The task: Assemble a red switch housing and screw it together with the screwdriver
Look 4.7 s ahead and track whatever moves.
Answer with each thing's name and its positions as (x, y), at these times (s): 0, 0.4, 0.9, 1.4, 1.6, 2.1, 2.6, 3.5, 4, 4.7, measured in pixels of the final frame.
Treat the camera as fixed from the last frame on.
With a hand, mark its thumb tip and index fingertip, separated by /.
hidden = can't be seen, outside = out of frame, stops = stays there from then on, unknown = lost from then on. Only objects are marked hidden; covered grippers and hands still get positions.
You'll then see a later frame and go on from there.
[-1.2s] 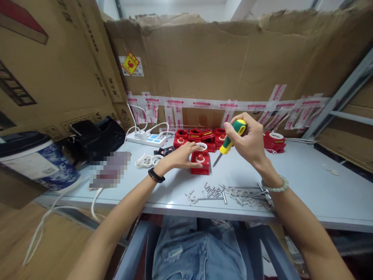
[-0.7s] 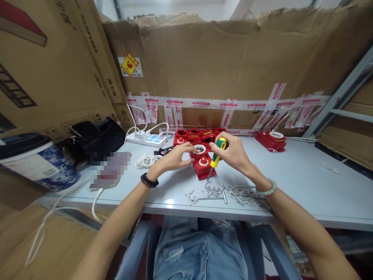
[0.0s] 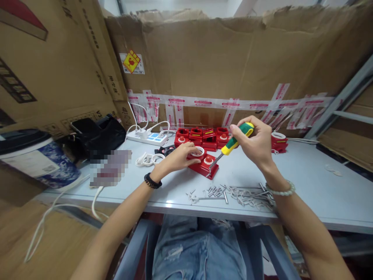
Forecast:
green and yellow screwdriver: (231, 145) (233, 143) (231, 145) (221, 146) (220, 147) (218, 144) (217, 143) (217, 143) (216, 144) (221, 144)
left hand: (200, 160)/(201, 156) (201, 163)/(200, 158) (202, 164)/(198, 160) (214, 165)/(213, 155) (218, 160)/(214, 159) (220, 152)/(217, 152) (220, 152)/(219, 149) (217, 150)/(215, 146) (218, 151)/(216, 147) (222, 155)/(215, 148)
right hand: (230, 127)/(237, 131) (232, 126)/(239, 130) (229, 128)/(236, 132) (212, 135)/(220, 136) (217, 135)/(213, 130) (217, 134)/(212, 127) (216, 135)/(212, 125) (219, 135)/(214, 123) (219, 135)/(212, 126) (212, 139)/(219, 131)

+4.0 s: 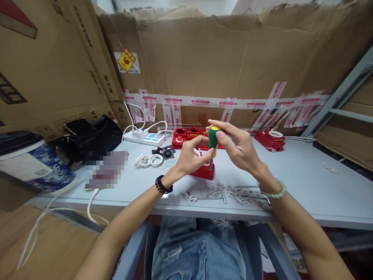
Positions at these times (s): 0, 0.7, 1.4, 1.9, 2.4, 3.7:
green and yellow screwdriver: (213, 143) (218, 143) (217, 142) (216, 144) (216, 144) (270, 126)
red switch housing with white ring: (202, 166) (202, 166) (202, 166) (202, 166) (201, 166) (196, 162)
left hand: (215, 150)/(213, 146) (219, 154)/(213, 147) (219, 154)/(212, 151) (219, 155)/(214, 148) (203, 175)/(207, 153) (239, 184)/(238, 185)
right hand: (215, 134)/(209, 125) (209, 138)/(216, 130) (209, 138)/(215, 132) (207, 137)/(213, 134) (208, 133)/(214, 132) (278, 105)/(285, 111)

